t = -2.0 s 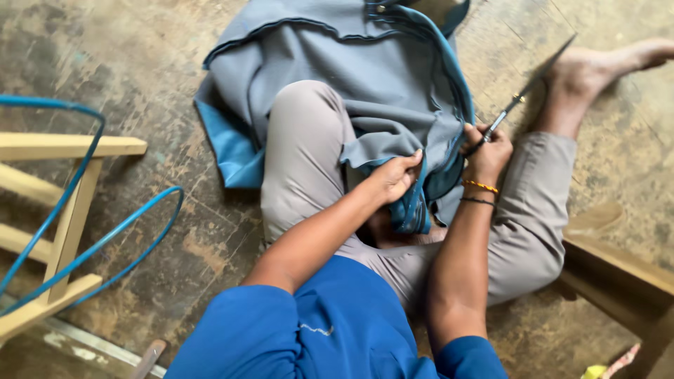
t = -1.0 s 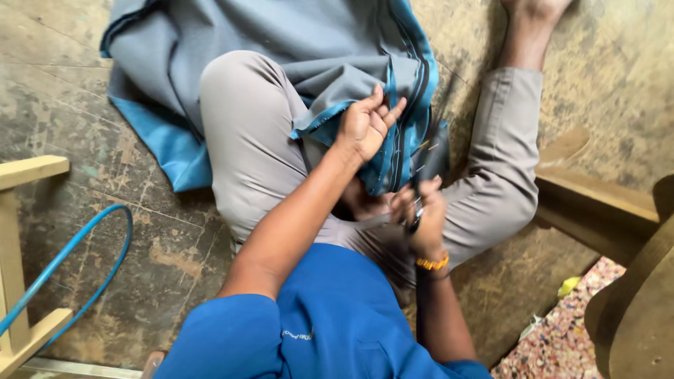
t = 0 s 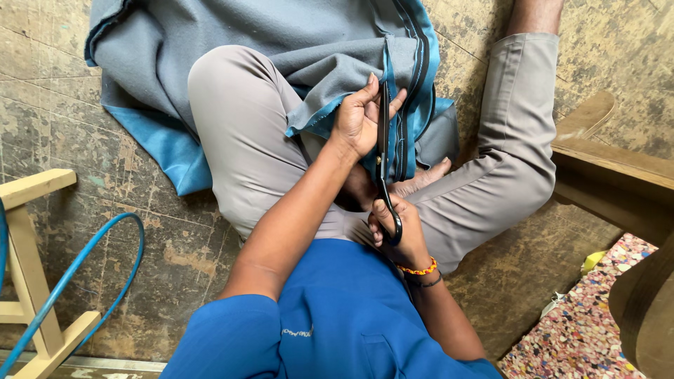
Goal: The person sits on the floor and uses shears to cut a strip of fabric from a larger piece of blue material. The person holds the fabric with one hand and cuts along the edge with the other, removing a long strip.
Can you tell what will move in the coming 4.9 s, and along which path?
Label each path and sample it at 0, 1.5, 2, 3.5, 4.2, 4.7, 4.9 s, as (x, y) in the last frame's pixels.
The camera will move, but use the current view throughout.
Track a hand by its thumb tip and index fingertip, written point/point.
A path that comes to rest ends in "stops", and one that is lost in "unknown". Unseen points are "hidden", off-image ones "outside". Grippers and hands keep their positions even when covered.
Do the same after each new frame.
black tailor's shears: (383, 166) (384, 164) (393, 169) (389, 161) (389, 157) (477, 101) (461, 34)
left hand: (371, 77)/(376, 84) (362, 74)/(382, 81) (383, 73)/(391, 83) (361, 75)/(389, 77) (363, 75)/(391, 80) (384, 78)/(394, 80) (382, 79)/(389, 83)
right hand: (377, 202)/(376, 214) (377, 203)/(377, 213) (388, 211)/(381, 219) (384, 204)/(385, 217) (385, 197)/(388, 210) (423, 147)/(439, 151) (411, 85)/(433, 89)

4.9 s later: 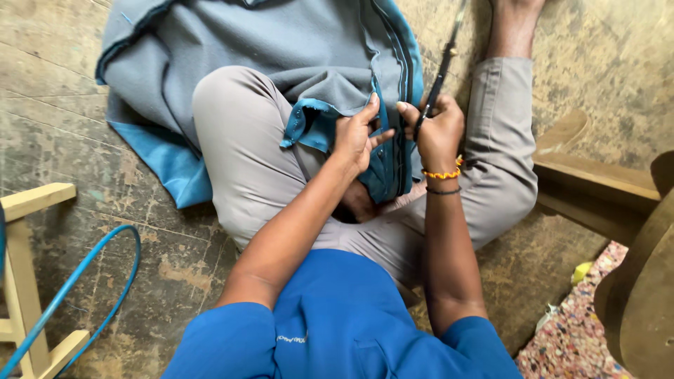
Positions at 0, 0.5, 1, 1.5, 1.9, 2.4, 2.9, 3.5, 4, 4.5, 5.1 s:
black tailor's shears: (447, 58) (459, 45) (428, 65) (431, 43) (398, 51) (401, 55) (418, 61) (421, 58) (419, 55) (381, 174) (372, 171)
left hand: (375, 98)/(381, 103) (374, 87)/(381, 91) (363, 78)/(366, 78) (359, 106)/(352, 97) (361, 106)/(357, 100) (363, 104)/(355, 101) (364, 102)/(360, 97) (363, 99)/(362, 98) (362, 95)/(367, 95) (358, 76)/(362, 72) (360, 81)/(367, 79)
right hand: (402, 104)/(422, 107) (408, 95)/(428, 97) (388, 103)/(403, 106) (394, 93)/(410, 97) (374, 102)/(390, 106) (374, 104)/(386, 109) (382, 103)/(392, 103) (380, 101)/(390, 100) (376, 92)/(386, 93) (373, 219)/(373, 224) (370, 212)/(368, 224)

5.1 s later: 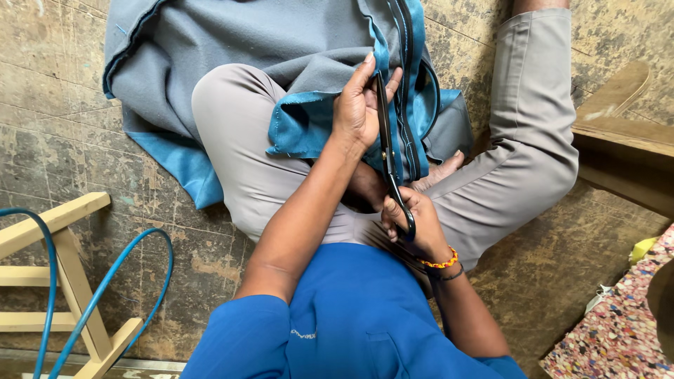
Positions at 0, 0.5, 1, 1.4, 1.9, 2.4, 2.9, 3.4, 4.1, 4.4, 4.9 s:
black tailor's shears: (386, 156) (386, 154) (388, 157) (386, 156) (387, 156) (388, 159) (390, 158) (393, 157) (393, 156) (393, 156) (477, 70)
left hand: (367, 60)/(376, 57) (369, 59)/(377, 56) (378, 67)/(379, 70) (370, 61)/(380, 60) (371, 62)/(382, 60) (372, 66)/(379, 66) (373, 68)/(379, 68) (375, 69)/(382, 69) (375, 72)/(380, 71) (375, 73)/(379, 72) (382, 78)/(388, 73)
right hand: (386, 200)/(386, 211) (384, 200)/(386, 209) (387, 199)/(390, 210) (383, 199)/(387, 210) (385, 199)/(388, 210) (389, 203)/(390, 212) (388, 201)/(389, 211) (386, 201)/(389, 210) (391, 198)/(392, 210) (390, 198)/(393, 210) (421, 119)/(439, 117)

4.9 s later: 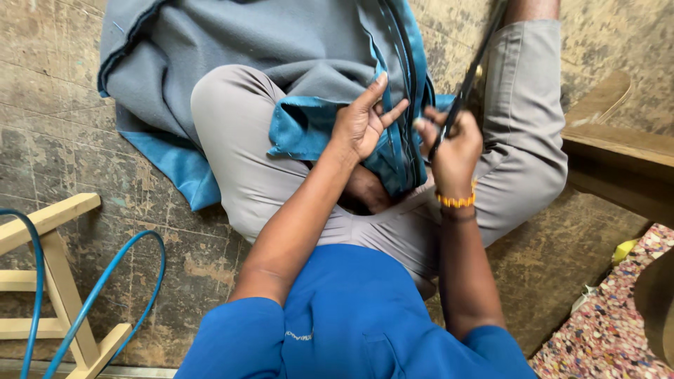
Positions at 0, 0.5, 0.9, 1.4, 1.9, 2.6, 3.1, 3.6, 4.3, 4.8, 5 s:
black tailor's shears: (472, 76) (453, 20) (458, 15) (433, 12) (459, 26) (421, 118) (421, 75) (389, 54) (394, 56) (427, 51) (452, 46)
blue and grey zippered fabric cover: (282, 58) (289, 50) (288, 50) (277, 50) (271, 39) outside stops
left hand: (379, 82)/(385, 78) (363, 69)/(371, 72) (375, 65)/(376, 69) (374, 73)/(373, 72) (379, 101)/(378, 89) outside (316, 10)/outside (322, 41)/(348, 23) (327, 30)/(341, 18) (309, 4)/outside outside
right hand: (418, 123)/(435, 121) (408, 69)/(429, 70) (413, 74)/(434, 74) (396, 72)/(414, 76) (418, 58)/(422, 75) (389, 156)/(394, 161) (404, 144)/(435, 108) (382, 129)/(423, 76) (384, 115)/(426, 92) (401, 113)/(436, 99) (414, 108)/(439, 102)

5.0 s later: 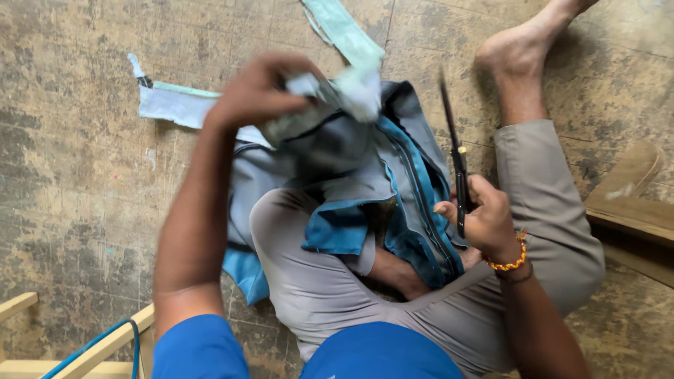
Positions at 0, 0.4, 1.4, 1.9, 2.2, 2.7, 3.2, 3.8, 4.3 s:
black tailor's shears: (458, 153) (474, 149) (469, 151) (471, 166) (470, 165) (469, 163) (519, 207) (462, 214) (448, 214)
long mint green fabric strip: (311, 105) (277, 66) outside outside (271, 9) (342, 42) (399, 76) (354, 134) (345, 152)
right hand: (434, 207)/(457, 198) (451, 195)/(455, 196) (446, 196)/(452, 196) (439, 207)/(454, 208) (435, 206)/(453, 206) (427, 210)/(459, 206) (468, 244)/(497, 240) (444, 281)/(484, 249) (441, 280)/(480, 252)

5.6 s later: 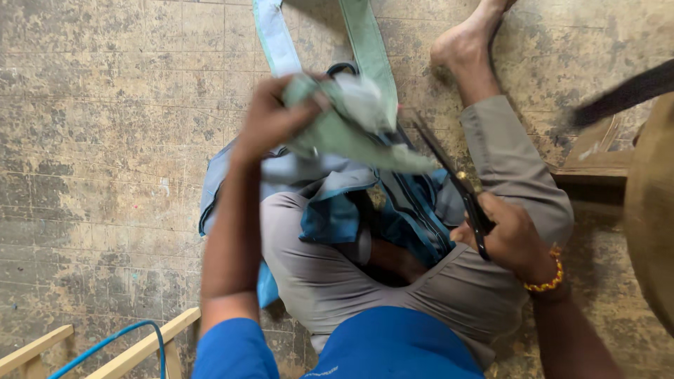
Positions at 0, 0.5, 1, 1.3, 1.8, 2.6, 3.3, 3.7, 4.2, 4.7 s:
black tailor's shears: (459, 181) (450, 196) (466, 176) (455, 159) (436, 132) (443, 137) (423, 247) (422, 245) (423, 246) (428, 247)
blue and grey zippered fabric cover: (321, 179) (321, 179) (321, 179) (321, 179) (347, 176) (312, 177) (302, 155) stops
long mint green fabric strip: (342, 111) (307, 101) (274, 93) hidden hidden hidden hidden hidden hidden hidden
right hand: (450, 236)/(475, 220) (442, 248)/(460, 236) (449, 224)/(458, 223) (435, 204)/(449, 198) (416, 167)/(435, 162) (427, 178)/(444, 178) (433, 293)/(438, 299) (430, 288)/(436, 295) (430, 291)/(437, 298) (436, 293)/(440, 301)

